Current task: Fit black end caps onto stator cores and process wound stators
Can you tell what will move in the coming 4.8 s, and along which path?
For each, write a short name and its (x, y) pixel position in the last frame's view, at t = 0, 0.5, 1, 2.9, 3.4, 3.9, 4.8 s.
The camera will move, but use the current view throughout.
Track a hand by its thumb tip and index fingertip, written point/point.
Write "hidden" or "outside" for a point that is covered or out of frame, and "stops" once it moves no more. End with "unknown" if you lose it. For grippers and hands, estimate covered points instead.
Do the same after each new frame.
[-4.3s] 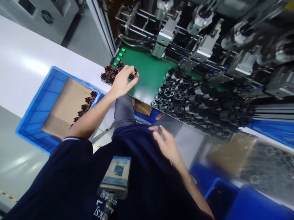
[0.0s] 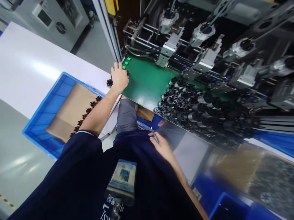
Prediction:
copper-wound stator: (125, 73) (156, 107) (164, 131) hidden hidden (151, 116) hidden
wire cutting pliers: (155, 136) (172, 133) (218, 155) (161, 141) (160, 137) (157, 133) (143, 131)
left hand: (129, 77)/(128, 73) (158, 115)/(151, 108) (174, 146)/(165, 133) unknown
right hand: (150, 136)/(149, 136) (162, 128)/(155, 127) (172, 140)/(177, 132) (153, 140)/(149, 134) (151, 137)/(146, 130) (151, 133)/(146, 131) (141, 133)/(140, 133)

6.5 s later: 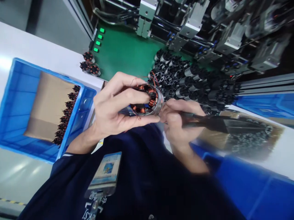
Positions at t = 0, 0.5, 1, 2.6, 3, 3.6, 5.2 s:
copper-wound stator: (147, 101) (148, 105) (142, 104) hidden (131, 102) (27, 132) hidden
copper-wound stator: (94, 70) (94, 70) (94, 70) (94, 70) (94, 70) (94, 70) (139, 102)
wire cutting pliers: (156, 118) (201, 113) (198, 109) (147, 119) (148, 118) (142, 114) (192, 121)
left hand: (160, 120)/(149, 103) (159, 124)/(150, 110) (151, 116)/(148, 105) unknown

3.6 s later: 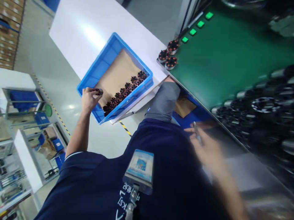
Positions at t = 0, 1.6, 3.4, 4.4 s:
copper-wound stator: (171, 62) outside (285, 146) hidden
wire cutting pliers: (197, 134) outside (251, 167) (189, 122)
left hand: (106, 93)/(101, 96) outside/(284, 151) (286, 170)/(239, 144) unknown
right hand: (189, 135)/(184, 131) (268, 166)/(247, 145) (232, 161)/(232, 161) (183, 119)/(180, 122)

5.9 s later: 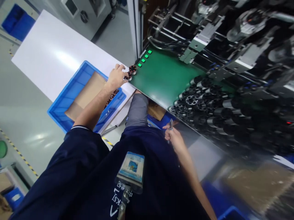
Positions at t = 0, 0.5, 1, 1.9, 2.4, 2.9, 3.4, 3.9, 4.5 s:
copper-wound stator: (127, 76) (150, 92) (185, 129) (181, 124) (178, 117) (170, 118) (168, 116) (83, 100) (80, 117)
wire cutting pliers: (170, 127) (180, 125) (248, 165) (235, 142) (178, 139) (179, 138) (172, 131) (167, 129) (154, 130)
left hand: (134, 79)/(129, 78) (150, 98)/(145, 92) (195, 153)/(184, 130) (184, 134)/(172, 130) (186, 130)/(178, 119) (189, 139)/(175, 127) (176, 121)/(166, 119) (88, 100)/(86, 103) (87, 110)/(87, 113)
right hand: (164, 124)/(163, 128) (171, 121)/(167, 121) (193, 138)/(182, 125) (202, 147)/(202, 150) (172, 140)/(169, 137) (171, 138)/(168, 133) (167, 133)/(159, 131) (163, 132)/(159, 130) (152, 132)/(150, 132)

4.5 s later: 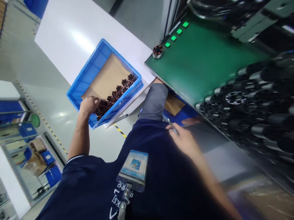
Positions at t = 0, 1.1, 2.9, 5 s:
copper-wound stator: (158, 51) (259, 139) hidden (238, 128)
wire cutting pliers: (173, 127) hidden (212, 150) (252, 199)
left hand: (102, 97)/(101, 100) (248, 158)/(232, 133) unknown

